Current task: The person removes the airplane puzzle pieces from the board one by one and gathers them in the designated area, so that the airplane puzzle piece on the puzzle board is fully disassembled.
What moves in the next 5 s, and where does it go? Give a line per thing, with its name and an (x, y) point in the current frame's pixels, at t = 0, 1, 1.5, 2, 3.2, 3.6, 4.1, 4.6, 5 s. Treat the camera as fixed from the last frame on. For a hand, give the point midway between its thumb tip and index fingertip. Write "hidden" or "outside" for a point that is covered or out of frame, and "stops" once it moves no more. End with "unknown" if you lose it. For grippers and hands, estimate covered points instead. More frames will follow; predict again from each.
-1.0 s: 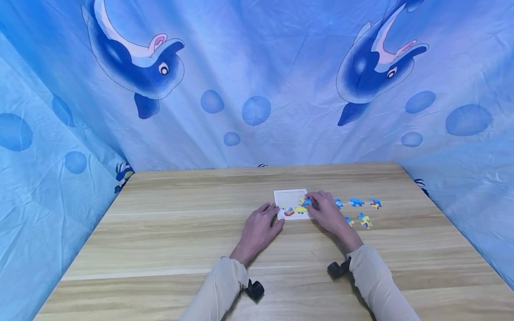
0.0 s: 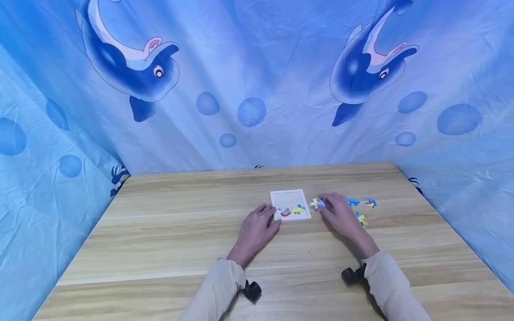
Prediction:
blue and yellow puzzle piece: (317, 204) (346, 207) (355, 210) (369, 214) (379, 218) stops
right hand: (316, 203) (346, 208) (356, 210) (371, 213) (381, 219) (382, 219) (380, 219) (381, 217) (379, 213)

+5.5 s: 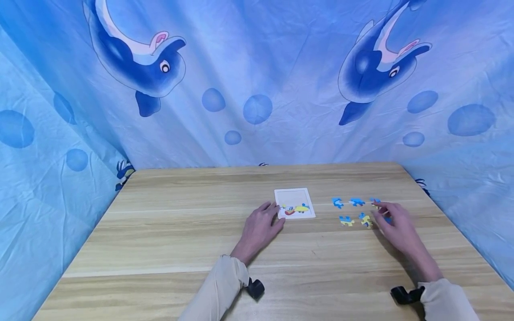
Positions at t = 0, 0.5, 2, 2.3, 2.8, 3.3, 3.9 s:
right hand: (373, 210) (357, 206) (298, 202) (290, 205) (282, 209) stops

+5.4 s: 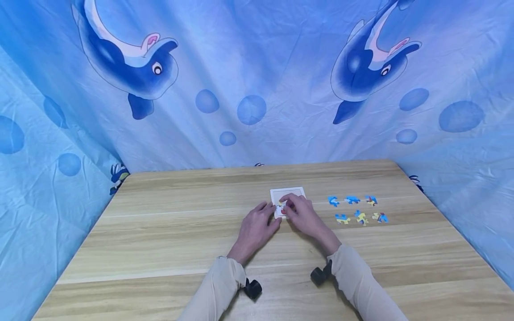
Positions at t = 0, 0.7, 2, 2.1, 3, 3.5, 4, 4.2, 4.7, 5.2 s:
white and red corner puzzle piece: (280, 210) (288, 209) (322, 219) (325, 220) (344, 231) (348, 241) stops
right hand: (278, 205) (285, 205) (320, 216) (323, 217) (343, 229) (347, 237) stops

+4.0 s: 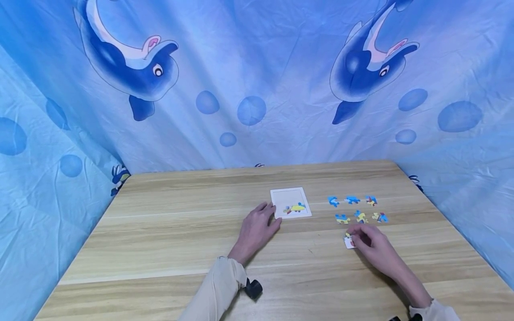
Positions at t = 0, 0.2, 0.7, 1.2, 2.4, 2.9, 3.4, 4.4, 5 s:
right hand: (348, 237) (348, 237) (348, 239) (349, 237) (343, 220) (326, 215) (314, 213) (295, 207) (288, 207)

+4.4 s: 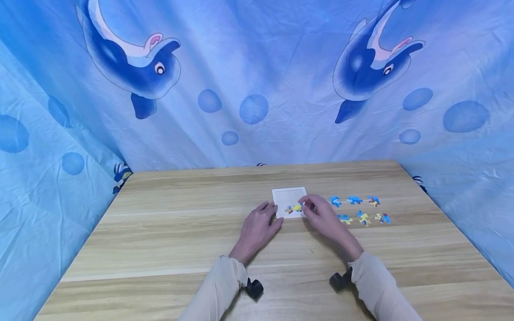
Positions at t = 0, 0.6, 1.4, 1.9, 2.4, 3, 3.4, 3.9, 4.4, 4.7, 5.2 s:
right hand: (297, 206) (289, 207) (286, 210) (286, 211) (286, 211) (286, 210) (287, 208) (287, 210) (289, 209) (290, 207) (300, 208)

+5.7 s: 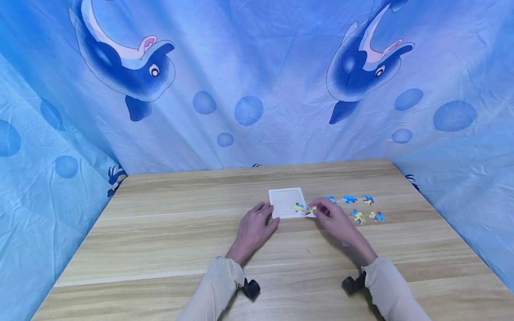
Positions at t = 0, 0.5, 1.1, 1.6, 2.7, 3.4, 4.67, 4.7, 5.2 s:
yellow, red and white puzzle piece: (310, 211) (322, 215) (337, 220) (346, 224) (365, 234) (368, 238) stops
right hand: (309, 211) (321, 214) (337, 218) (347, 220) (365, 228) (365, 233) (367, 235) (367, 235) (369, 227)

